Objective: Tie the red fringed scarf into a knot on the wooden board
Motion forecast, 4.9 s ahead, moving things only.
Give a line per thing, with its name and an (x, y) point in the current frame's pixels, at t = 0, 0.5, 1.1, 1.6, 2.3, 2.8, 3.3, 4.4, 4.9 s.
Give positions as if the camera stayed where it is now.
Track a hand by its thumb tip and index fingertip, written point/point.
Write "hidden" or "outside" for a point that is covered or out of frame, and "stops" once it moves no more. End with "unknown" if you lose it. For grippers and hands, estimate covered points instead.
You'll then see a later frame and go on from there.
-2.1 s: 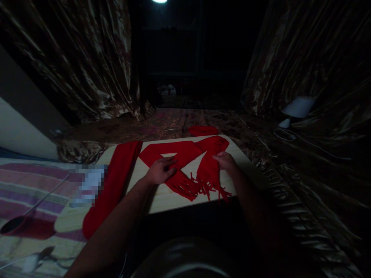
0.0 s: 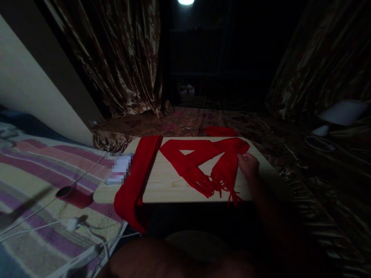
right hand: (238, 154)/(240, 159) (238, 154)/(240, 159) (238, 154)/(240, 160) (238, 154)/(239, 160) (237, 154)/(240, 158) (231, 160)/(237, 154) unknown

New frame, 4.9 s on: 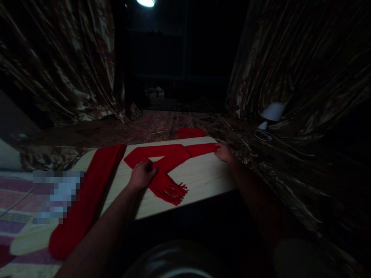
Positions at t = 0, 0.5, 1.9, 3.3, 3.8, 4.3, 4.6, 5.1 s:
right hand: (217, 152)/(216, 145) (213, 150)/(212, 150) (212, 149)/(217, 145) (199, 150)/(200, 150) (226, 148)/(224, 149) (222, 144)/(221, 144) (228, 151)/(225, 151) (228, 151)/(224, 151)

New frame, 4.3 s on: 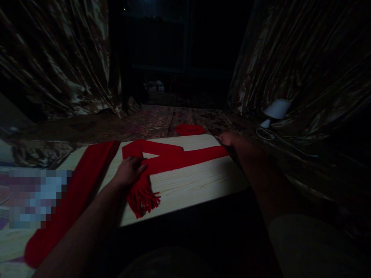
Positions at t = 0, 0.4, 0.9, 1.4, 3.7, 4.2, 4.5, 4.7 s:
right hand: (222, 143)/(221, 143) (228, 150)/(224, 150) (228, 150)/(223, 149) (222, 148)/(219, 150) (214, 150)/(216, 153) unknown

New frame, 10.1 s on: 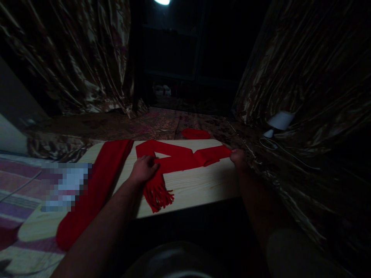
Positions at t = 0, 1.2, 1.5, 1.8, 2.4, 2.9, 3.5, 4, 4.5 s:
left hand: (158, 163)/(154, 162) (165, 164)/(163, 162) stops
right hand: (233, 153)/(231, 152) (212, 157)/(209, 146) (191, 156)/(192, 145) (196, 152)/(197, 136) (202, 139)/(200, 139) (199, 148)/(197, 144) (212, 150)/(207, 149) (186, 156)/(182, 152) (162, 165)/(160, 162)

